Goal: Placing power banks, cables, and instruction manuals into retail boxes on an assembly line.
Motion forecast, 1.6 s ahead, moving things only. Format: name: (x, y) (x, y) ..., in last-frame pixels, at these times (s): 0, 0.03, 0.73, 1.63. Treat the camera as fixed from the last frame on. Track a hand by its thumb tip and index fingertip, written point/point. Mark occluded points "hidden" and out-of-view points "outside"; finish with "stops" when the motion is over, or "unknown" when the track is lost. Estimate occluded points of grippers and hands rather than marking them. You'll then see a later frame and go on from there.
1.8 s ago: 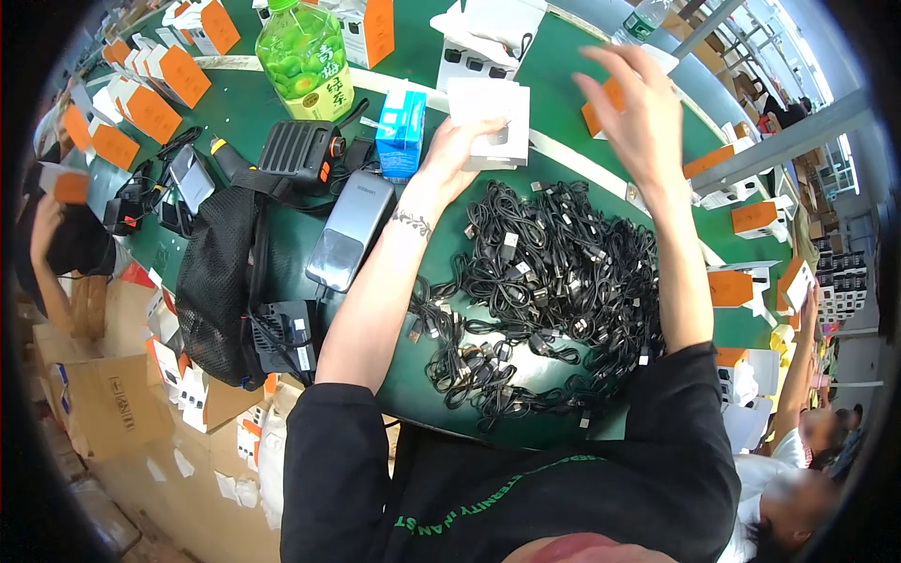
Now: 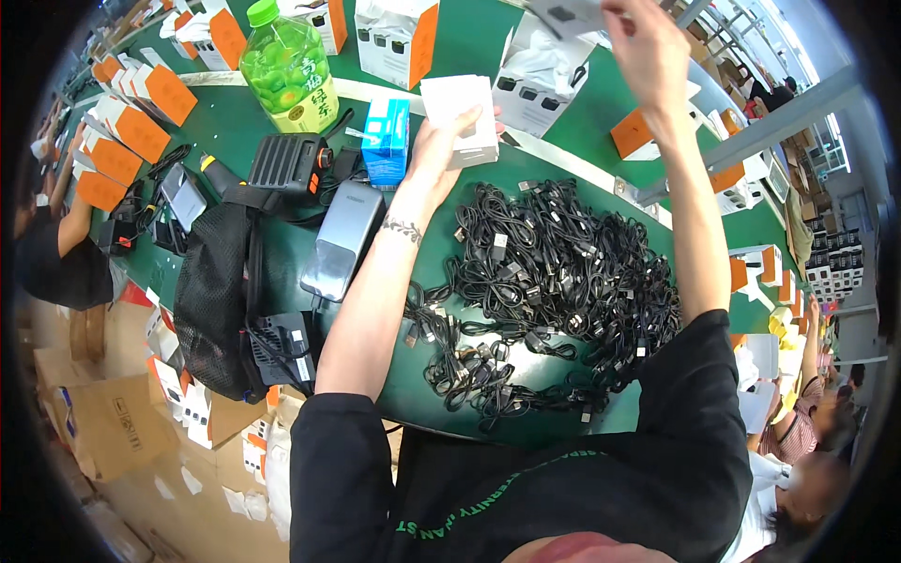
right hand: (608, 18)/(606, 6) (601, 19)/(599, 7) (562, 83)/(555, 71) (613, 101)/(603, 94)

